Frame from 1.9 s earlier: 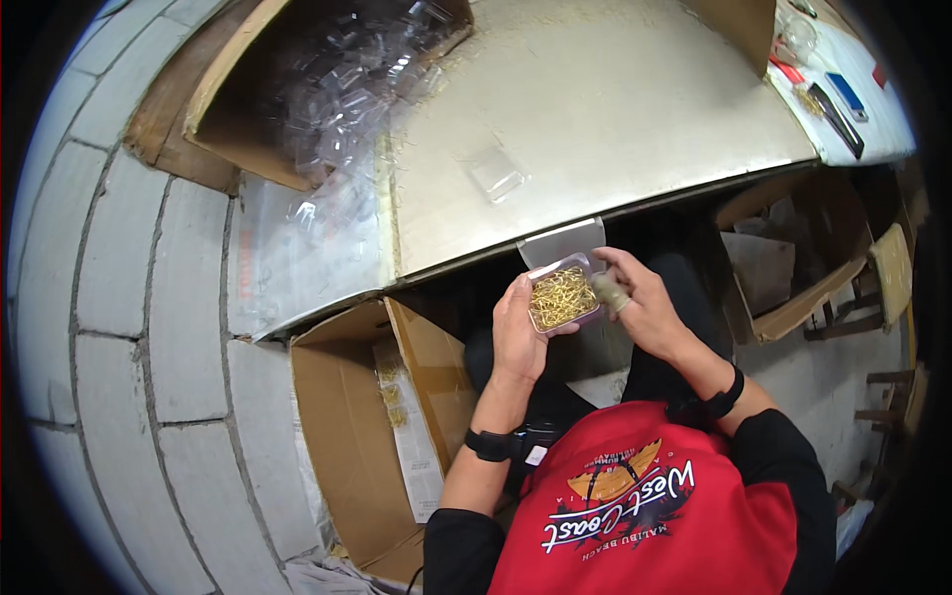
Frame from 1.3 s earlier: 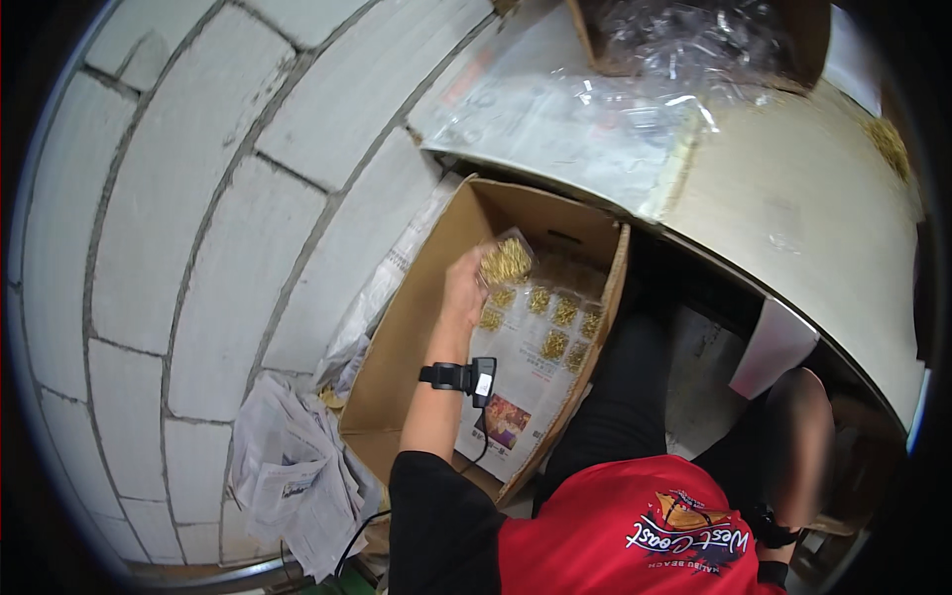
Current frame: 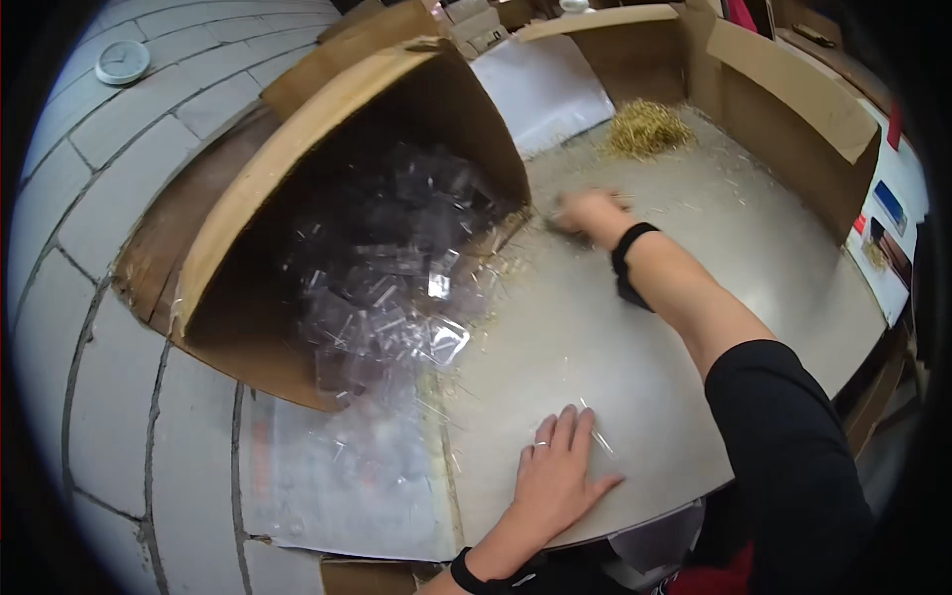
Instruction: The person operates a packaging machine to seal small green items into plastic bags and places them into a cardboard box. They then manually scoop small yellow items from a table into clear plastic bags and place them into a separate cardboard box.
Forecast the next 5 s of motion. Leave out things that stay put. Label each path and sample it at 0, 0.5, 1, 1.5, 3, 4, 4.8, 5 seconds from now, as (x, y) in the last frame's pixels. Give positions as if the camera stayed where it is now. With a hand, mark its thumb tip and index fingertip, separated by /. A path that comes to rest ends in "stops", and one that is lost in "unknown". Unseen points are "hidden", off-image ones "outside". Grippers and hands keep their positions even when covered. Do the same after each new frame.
clear plastic box: (582, 434) (533, 509) (604, 573) (658, 559) (640, 587) (645, 587) stops
bunch of gold pins: (580, 219) (631, 380) (640, 462) (641, 543) (635, 583) (632, 573) stops
left hand: (600, 464)/(570, 412) (484, 496)/(533, 464) (576, 565)/(593, 554) (632, 543)/(652, 531) (614, 563)/(636, 557) (635, 570)/(640, 550) (613, 570)/(633, 546) (614, 570)/(633, 546)
right hand: (563, 223)/(583, 200) (628, 411)/(606, 368) (618, 444)/(603, 411) (649, 541)/(641, 513) outside/(645, 572) outside/(646, 569) outside/(640, 568) outside/(642, 569)

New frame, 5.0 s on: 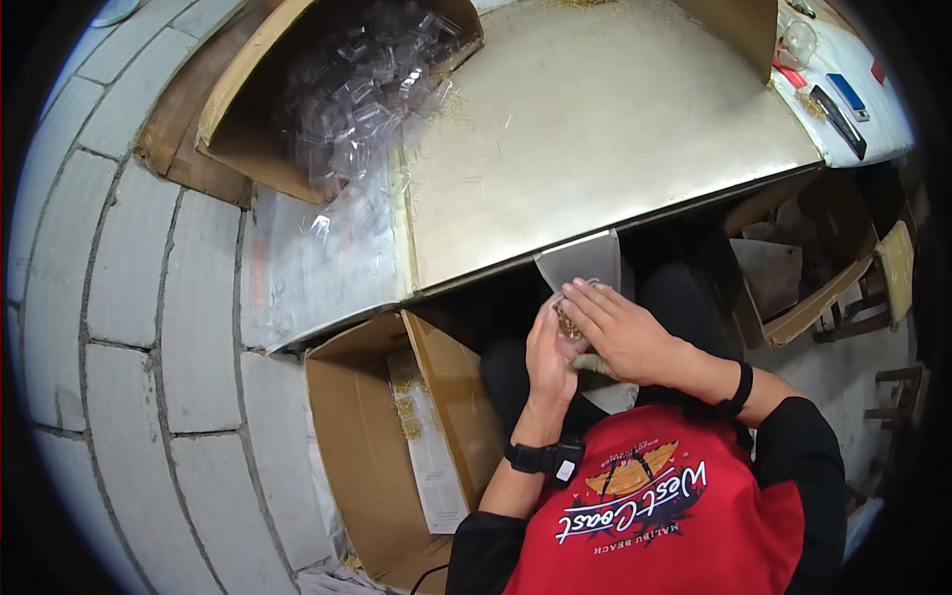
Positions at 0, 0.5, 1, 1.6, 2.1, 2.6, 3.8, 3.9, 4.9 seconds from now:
clear plastic box: (576, 320) (582, 318) (591, 336) (591, 337) (595, 346) (598, 347) (594, 337) stops
bunch of gold pins: (568, 323) (583, 319) (591, 339) (591, 338) (595, 346) (597, 347) (594, 340) stops
left hand: (546, 310)/(564, 290) (559, 316)/(568, 303) (572, 317)/(576, 316) (572, 316)/(578, 317) (559, 316)/(593, 316) (562, 318)/(592, 320) (575, 322)/(587, 312) (577, 321)/(587, 311) (566, 317)/(584, 314)
right hand: (577, 358)/(568, 300) (610, 303)/(608, 305) (606, 313)/(610, 321) (611, 315)/(613, 313) (600, 306)/(600, 297) (598, 320)/(595, 315) (601, 316)/(590, 300) (601, 316)/(590, 299) (604, 316)/(600, 285)

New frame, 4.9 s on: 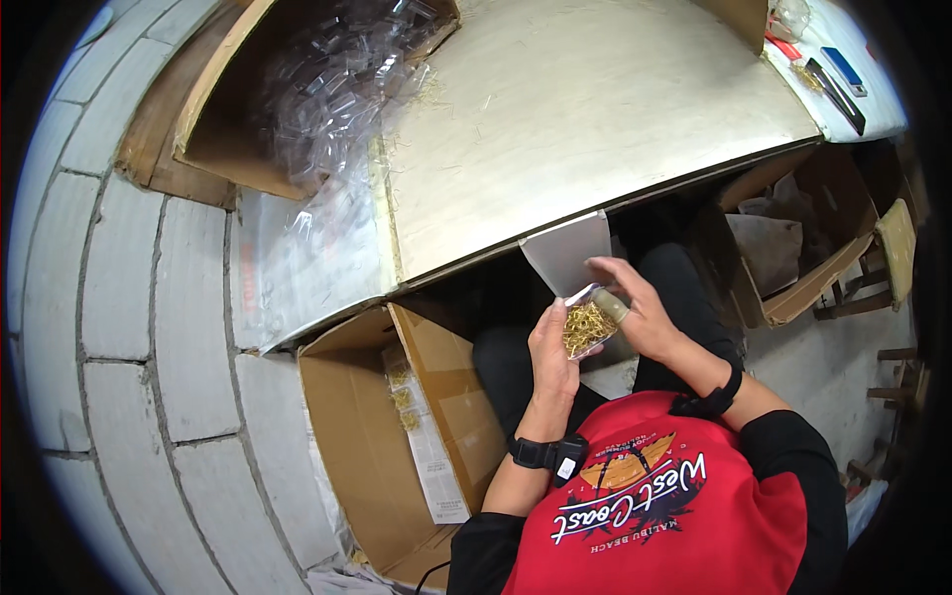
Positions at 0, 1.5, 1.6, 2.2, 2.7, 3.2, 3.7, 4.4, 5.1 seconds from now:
clear plastic box: (588, 323) (576, 313) (582, 314) (586, 311) (586, 316) (581, 322) (568, 312) (579, 298) (579, 318)
bunch of gold pins: (586, 326) (578, 316) (584, 317) (588, 313) (585, 319) (575, 335) (564, 317) (579, 296) (579, 320)
left hand: (557, 303)/(576, 299) (561, 305)/(565, 293) (568, 306)/(570, 294) (577, 300)/(578, 288) (549, 299)/(576, 294) (548, 303)/(568, 291) (526, 295)/(564, 279) (591, 326)/(566, 274) (570, 308)/(572, 296)
right hand: (597, 301)/(592, 269) (633, 291)/(620, 279) (625, 294)/(613, 299) (612, 282)/(616, 299) (611, 282)/(611, 285) (598, 345)/(577, 308) (592, 350)/(576, 295) (625, 310)/(616, 271) (606, 312)/(603, 284)

